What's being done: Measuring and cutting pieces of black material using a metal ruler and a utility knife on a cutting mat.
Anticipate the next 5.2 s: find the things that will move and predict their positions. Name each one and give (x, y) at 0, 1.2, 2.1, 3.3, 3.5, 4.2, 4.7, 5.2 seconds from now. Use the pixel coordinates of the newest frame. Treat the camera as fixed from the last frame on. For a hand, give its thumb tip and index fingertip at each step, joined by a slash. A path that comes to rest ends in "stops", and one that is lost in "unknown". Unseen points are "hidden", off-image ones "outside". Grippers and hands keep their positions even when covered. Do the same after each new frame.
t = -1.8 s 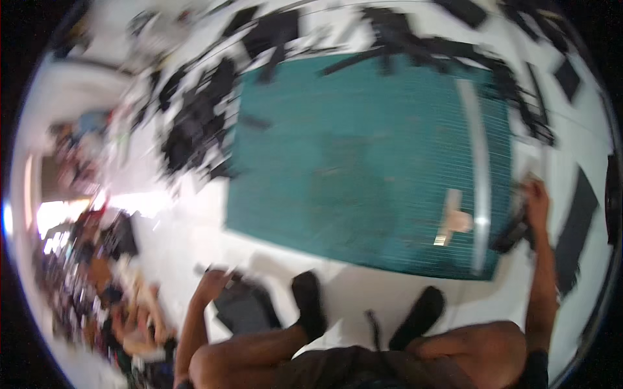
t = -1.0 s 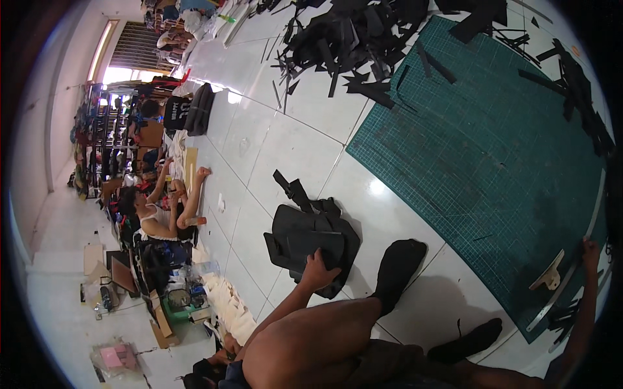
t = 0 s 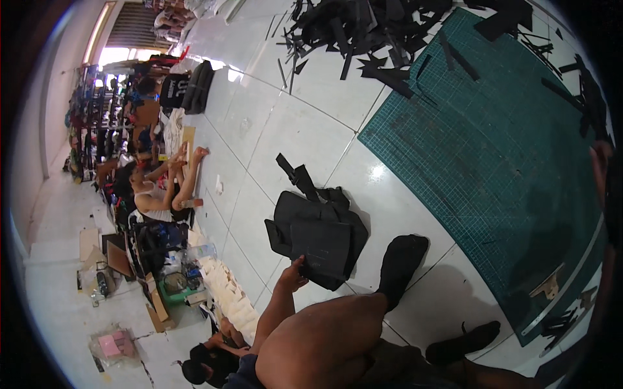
black leather pouch: (320, 249) (324, 244) (306, 127) (321, 128) stops
black fabric bag with straps: (311, 216) (311, 216) (332, 234) (333, 251) (355, 249) (421, 200) (450, 207) (445, 199)
metal ruler: (581, 263) (581, 263) (581, 263) (581, 263) (581, 263) (573, 268) (594, 275) (562, 278)
left hand: (300, 256)/(300, 263) (308, 256)/(300, 270) (322, 256)/(301, 251) (308, 262)/(305, 253) (374, 277)/(368, 265) (418, 206)/(423, 190) (474, 214)/(472, 205) (401, 140)/(390, 125)

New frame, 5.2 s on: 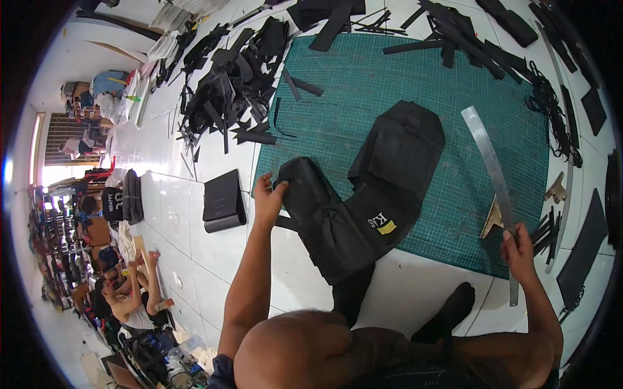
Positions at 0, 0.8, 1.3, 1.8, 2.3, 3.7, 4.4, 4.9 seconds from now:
black fabric bag with straps: (362, 204) (384, 196) (416, 193) (422, 200) (422, 204) (424, 202) (432, 193) (421, 189)
metal ruler: (502, 197) (463, 179) (412, 177) (426, 182) (431, 175) (427, 170) (485, 140) (445, 175)
left hand: (282, 181)/(271, 173) (329, 230)/(341, 205) (396, 233)/(389, 221) (391, 223)/(400, 229) (399, 234)/(410, 222) (399, 250)/(409, 235) (392, 220)/(411, 216) (397, 225)/(410, 213)
right hand: (506, 231)/(506, 233) (462, 231)/(468, 226) (410, 238)/(422, 227) (433, 237)/(427, 219) (438, 245)/(435, 233) (446, 232)/(446, 224) (452, 224)/(472, 223) (475, 239)/(479, 233)

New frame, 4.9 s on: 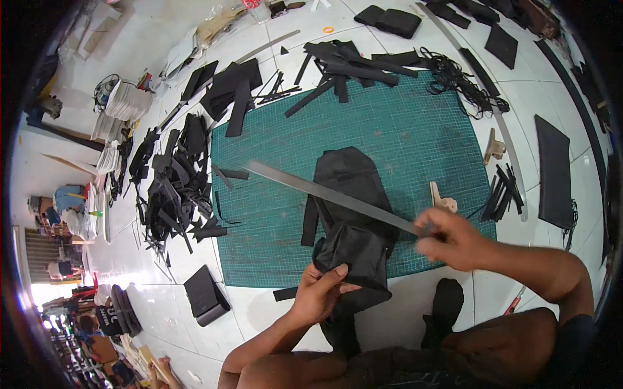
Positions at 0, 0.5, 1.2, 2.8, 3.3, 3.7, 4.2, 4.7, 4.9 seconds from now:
metal ruler: (365, 208) (423, 275) (417, 277) (416, 274) (415, 273) (431, 232) (430, 271) (426, 276) (425, 275)
left hand: (343, 267)/(352, 251) (345, 264)/(353, 251) (343, 265)/(348, 254) (340, 261)/(343, 249) (340, 259)/(341, 248) (325, 264)/(328, 250) (320, 284)/(325, 254) (317, 288)/(324, 261) (315, 288)/(322, 261)
right hand: (417, 247)/(422, 239) (460, 291)/(471, 289) (450, 294)/(463, 290) (445, 292)/(458, 288) (444, 291)/(454, 287) (467, 254)/(470, 252) (455, 270)/(451, 261) (446, 277)/(443, 266) (444, 277)/(442, 266)

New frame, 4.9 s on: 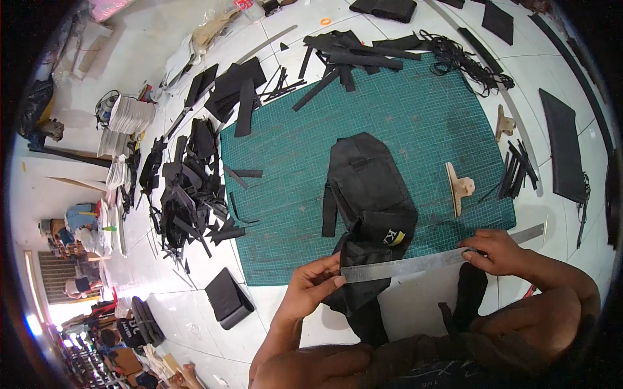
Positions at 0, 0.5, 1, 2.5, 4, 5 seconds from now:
left hand: (340, 280)/(344, 252) (333, 275)/(339, 248) (332, 274)/(336, 249) (334, 272)/(339, 246) (331, 270)/(337, 246) (328, 271)/(330, 245)

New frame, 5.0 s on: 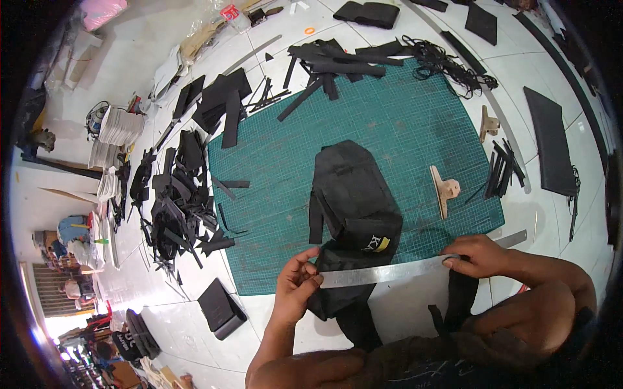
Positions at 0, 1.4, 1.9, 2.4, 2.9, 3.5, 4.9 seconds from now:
black fabric bag with straps: (355, 226) (312, 315) (316, 318) (316, 318) hidden hidden hidden
metal ruler: (428, 265) (474, 146) (381, 112) (364, 117) stops
stack of black sheets: (221, 98) (221, 98) (221, 98) (221, 98) (221, 98) (219, 100) (206, 86)
left hand: (315, 279)/(316, 253) (303, 316)/(305, 316) (272, 258)/(271, 260) (241, 203)/(230, 211) (247, 208)/(235, 219) (253, 213)/(238, 222) (253, 211)/(240, 221)
right hand: (449, 265)/(444, 256) (476, 170)/(482, 164) (397, 129)/(410, 126) (404, 117)/(410, 104) (276, 85)/(290, 83) (251, 89)/(269, 76) (239, 67)/(244, 62)

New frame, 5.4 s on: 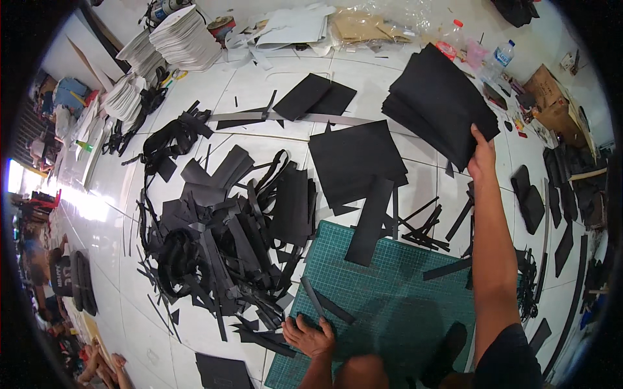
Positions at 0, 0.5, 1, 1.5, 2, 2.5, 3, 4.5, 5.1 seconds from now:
stack of black sheets: (440, 105) (365, 154) (353, 160) (347, 160) (365, 154) (491, 200) (392, 295) (389, 299) (389, 299)
square black sheet: (333, 100) (333, 100) (333, 100) (333, 100) (333, 100) (333, 100) (333, 100) (336, 103) (416, 104)
left hand: (320, 319)/(298, 317) (322, 320)/(300, 317) (322, 322)/(301, 318) (320, 322)/(299, 319) (321, 319)/(299, 316) (321, 313)/(298, 309) (322, 311)/(298, 308) (330, 330)/(308, 326) (321, 324)/(300, 321)
right hand: (472, 123)/(475, 116) (391, 139)/(392, 133) (370, 154)/(401, 139) (368, 157)/(388, 151) (384, 145)/(386, 137) (505, 173)/(502, 155) (416, 291)/(422, 277) (348, 98)/(359, 89) (448, 125)/(448, 119)

